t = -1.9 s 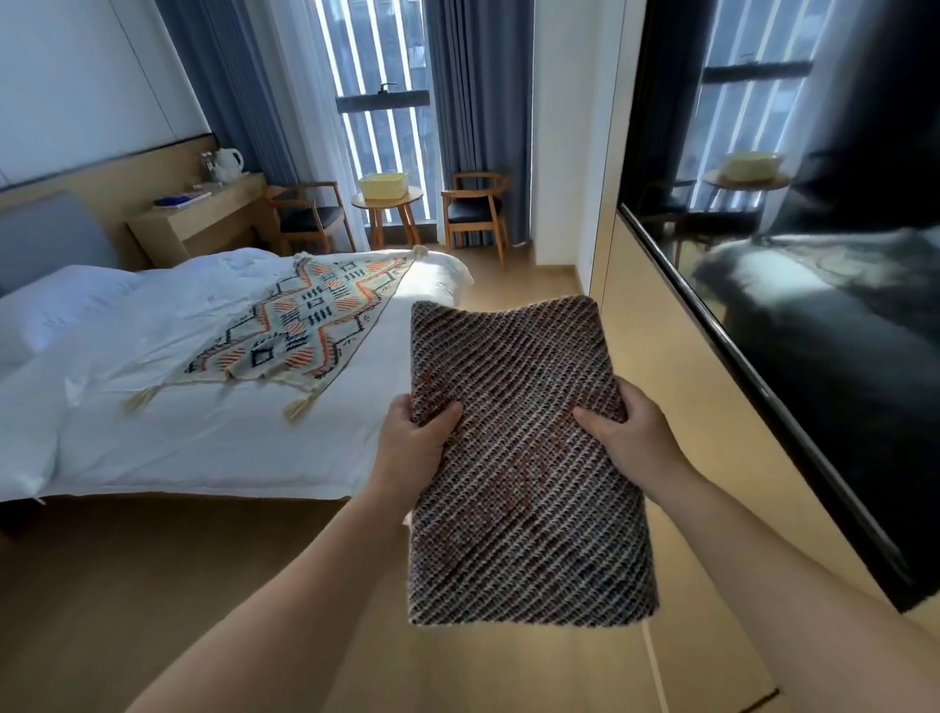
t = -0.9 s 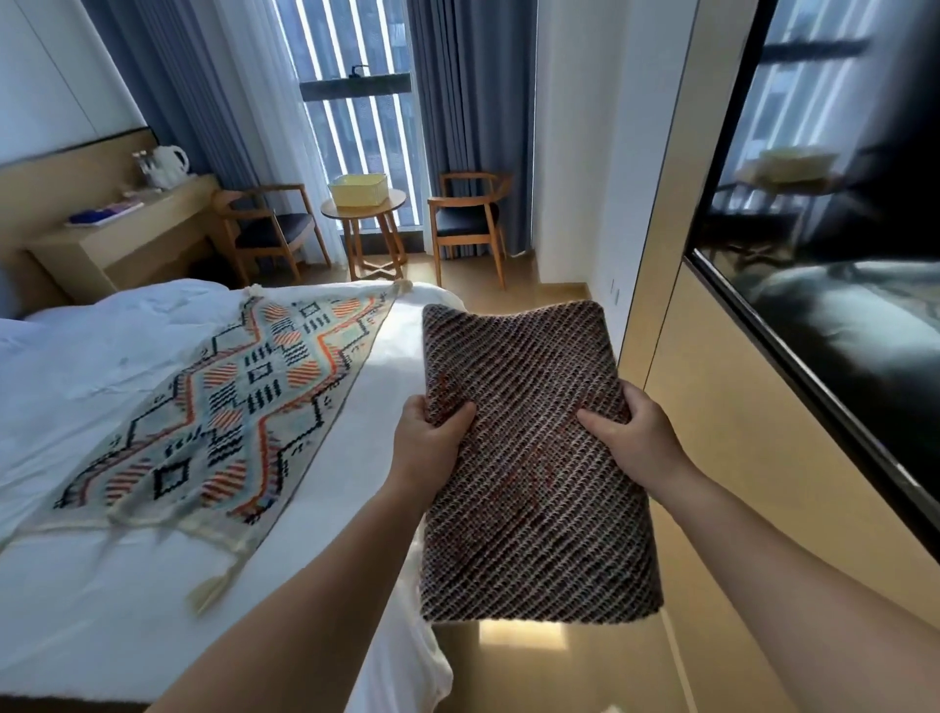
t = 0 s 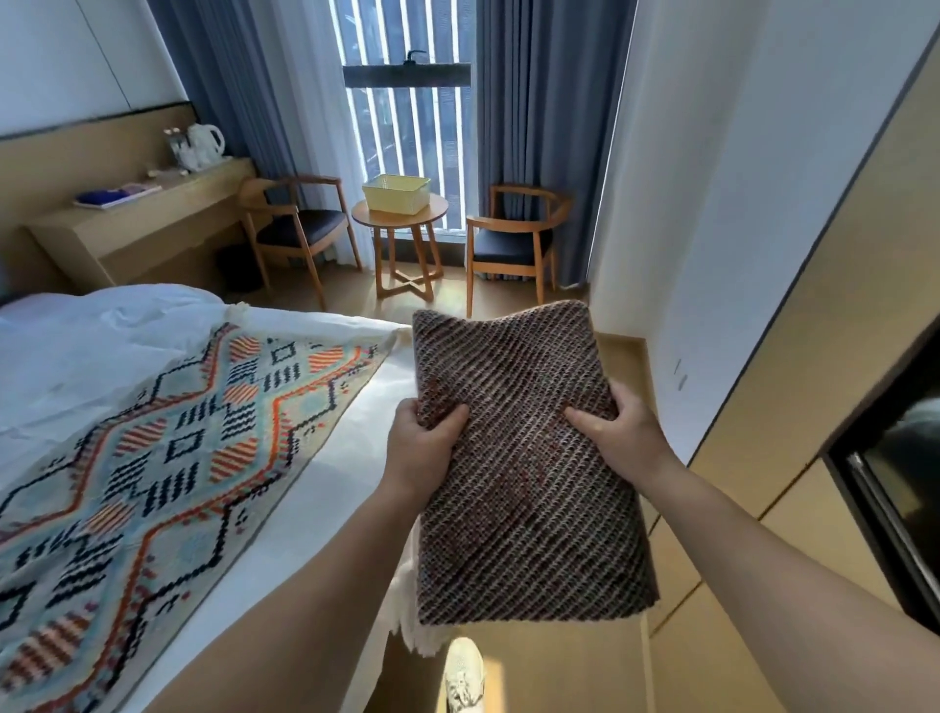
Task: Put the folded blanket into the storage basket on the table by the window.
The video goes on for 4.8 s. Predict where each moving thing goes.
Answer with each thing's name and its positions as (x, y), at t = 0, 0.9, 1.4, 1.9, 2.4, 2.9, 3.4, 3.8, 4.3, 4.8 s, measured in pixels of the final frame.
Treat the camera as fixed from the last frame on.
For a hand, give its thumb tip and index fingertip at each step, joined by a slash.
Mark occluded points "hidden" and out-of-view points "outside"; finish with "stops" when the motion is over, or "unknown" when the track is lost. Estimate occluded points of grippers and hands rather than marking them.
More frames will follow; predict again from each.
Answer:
folded brown knit blanket: (526, 463) (513, 251) (518, 207) (484, 182) (453, 171) (441, 157) (422, 144) (409, 129) (404, 129) (403, 167)
left hand: (467, 407)/(444, 402) (484, 211)/(473, 211) (496, 171)/(480, 178) (463, 155)/(452, 158) (433, 145)/(425, 146) (425, 134)/(416, 135) (404, 125)/(397, 125) (389, 111)/(384, 112) (388, 115)/(382, 116) (385, 154)/(381, 157)
right hand: (564, 407)/(573, 382) (531, 213)/(536, 204) (533, 171)/(534, 161) (493, 153)/(494, 146) (460, 145)/(460, 140) (448, 133)/(446, 127) (427, 124)/(425, 118) (411, 109)/(410, 103) (407, 109)/(404, 102) (399, 147)/(396, 144)

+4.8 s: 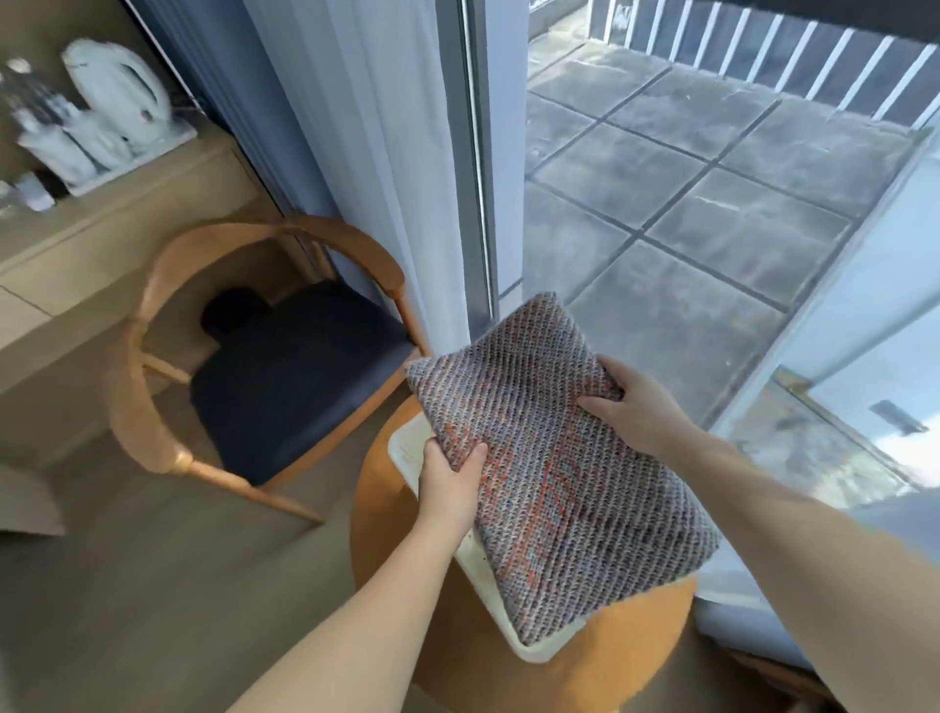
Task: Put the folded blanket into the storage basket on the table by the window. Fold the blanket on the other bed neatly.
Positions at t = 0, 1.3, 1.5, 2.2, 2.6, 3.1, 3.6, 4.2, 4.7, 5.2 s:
folded brown knit blanket: (558, 470) (515, 500) (516, 497) (524, 506) (524, 506) hidden hidden hidden hidden hidden
left hand: (482, 442)/(463, 436) (525, 588)/(493, 497) (536, 610)/(508, 508) (509, 548)/(484, 485) (227, 639)/(167, 579) outside unknown
right hand: (576, 400)/(574, 358) (553, 541)/(560, 482) (584, 532)/(562, 489) (548, 514)/(542, 485) (314, 556)/(315, 505) outside unknown

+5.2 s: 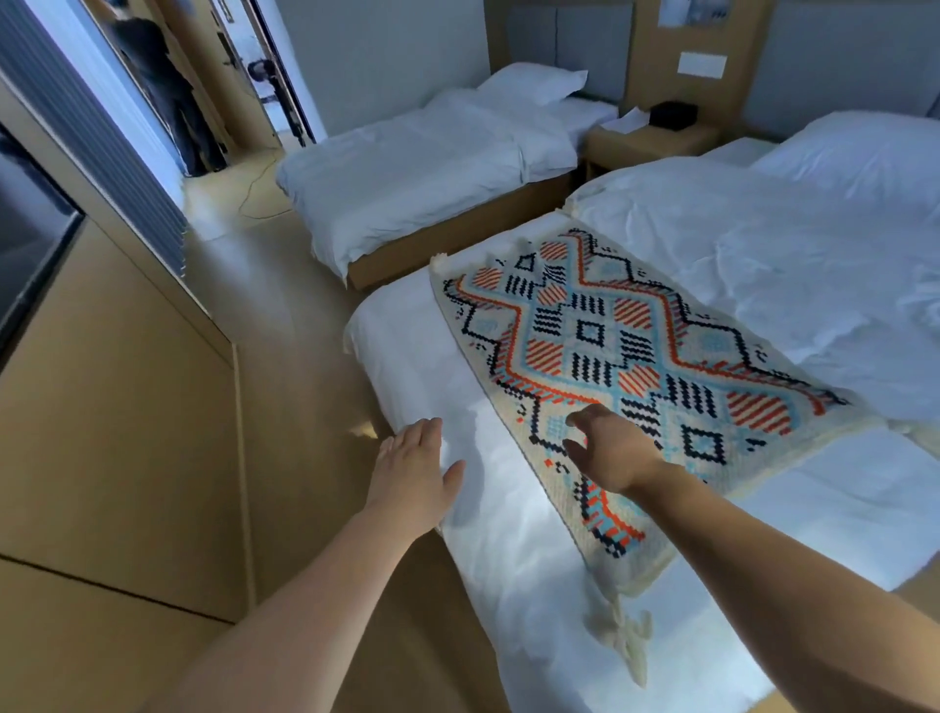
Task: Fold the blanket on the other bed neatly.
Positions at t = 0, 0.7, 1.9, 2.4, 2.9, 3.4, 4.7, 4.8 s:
geometric patterned tasseled blanket: (605, 350) (605, 350) (605, 350) (605, 350) (598, 345) (584, 342) (556, 385) (557, 386)
left hand: (460, 453)/(436, 410) (447, 366)/(451, 334) (719, 413)/(731, 390) (732, 423)/(740, 400) (730, 395)/(740, 372) (690, 355)/(704, 357) (548, 492)/(568, 492) (551, 504)/(575, 500)
right hand: (565, 442)/(569, 422) (542, 388)/(564, 373) (815, 419)/(825, 426) (856, 411)/(869, 398) (823, 401)/(824, 406) (759, 415)/(767, 415) (601, 542)/(608, 574) (638, 548)/(637, 558)

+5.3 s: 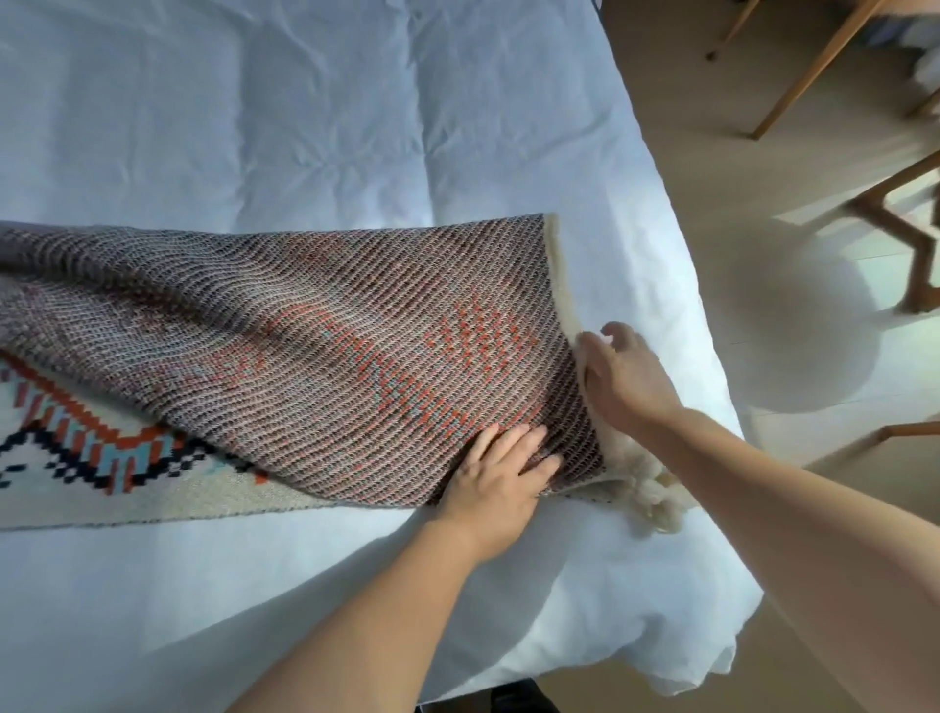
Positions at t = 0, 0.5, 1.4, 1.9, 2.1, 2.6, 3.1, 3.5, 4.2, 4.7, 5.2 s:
geometric patterned tasseled blanket: (235, 360) (273, 342) (273, 342) (228, 356) (219, 368) (225, 382) (192, 364) (127, 353) (47, 352) (14, 357) (10, 383)
left hand: (525, 494)/(542, 468) (340, 513)/(335, 460) outside outside outside outside outside outside outside outside outside
right hand: (591, 361)/(584, 355) (370, 424)/(392, 383) outside/(0, 386) outside outside outside outside outside outside outside outside

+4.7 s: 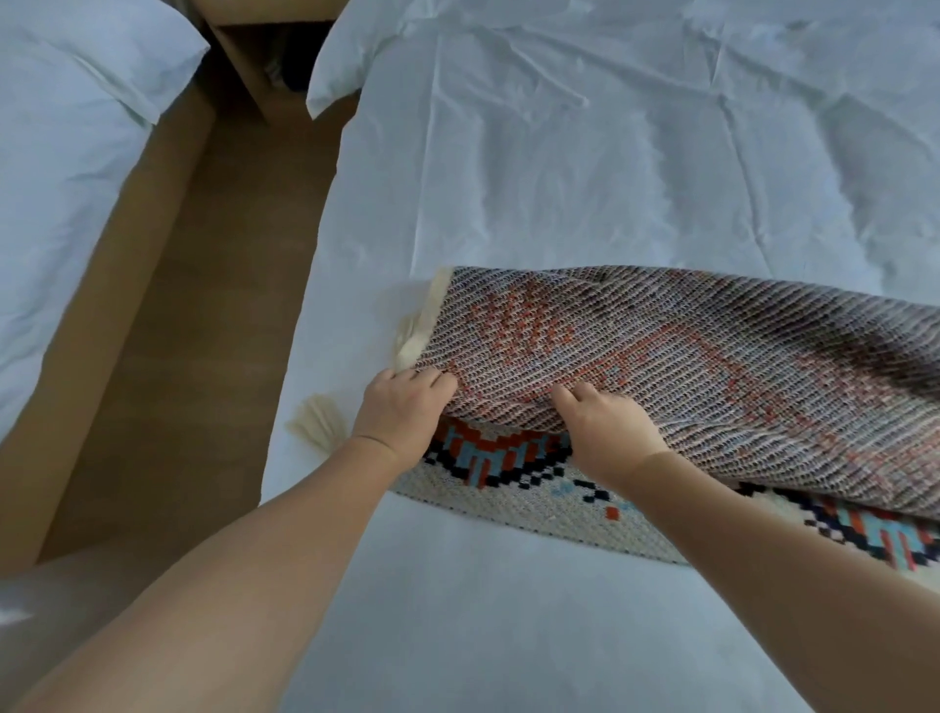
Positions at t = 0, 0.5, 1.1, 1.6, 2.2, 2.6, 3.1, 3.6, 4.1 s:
geometric patterned tasseled blanket: (712, 397) (735, 429) (717, 418) (686, 406) (743, 419) (816, 426) (909, 458) (935, 464) (899, 456)
left hand: (409, 410)/(434, 405) (351, 477)/(377, 473) (442, 289)/(421, 278) (472, 286)/(483, 264) (514, 301)/(499, 261) (814, 535)/(795, 480) (924, 551)/(879, 509) outside (829, 575)/(851, 511)
right hand: (585, 425)/(554, 391) (627, 503)/(606, 471) (614, 525)/(588, 434) (548, 473)/(558, 430) (581, 474)/(597, 426) (851, 549)/(868, 511) outside outside outside

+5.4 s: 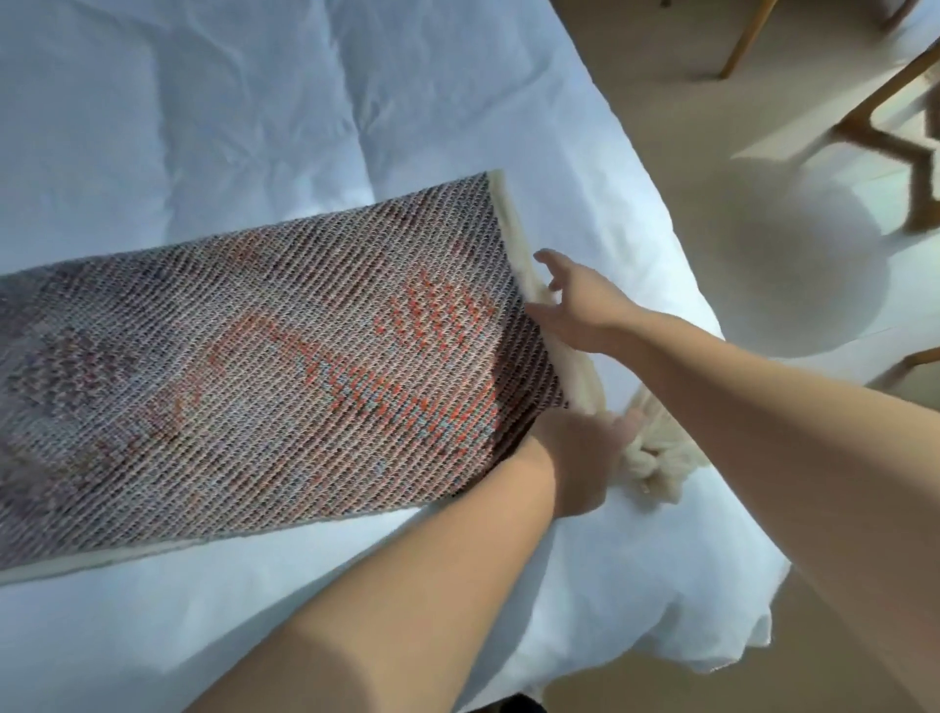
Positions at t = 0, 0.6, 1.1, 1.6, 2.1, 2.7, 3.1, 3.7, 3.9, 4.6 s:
geometric patterned tasseled blanket: (220, 390) (147, 395) outside outside outside outside outside outside outside outside
left hand: (582, 497)/(627, 451) (479, 444)/(494, 429) (43, 568)/(94, 541) outside outside outside outside outside outside outside
right hand: (529, 303)/(541, 249) (472, 214)/(453, 149) (197, 137)/(210, 40) outside outside outside outside outside outside outside/(21, 258)

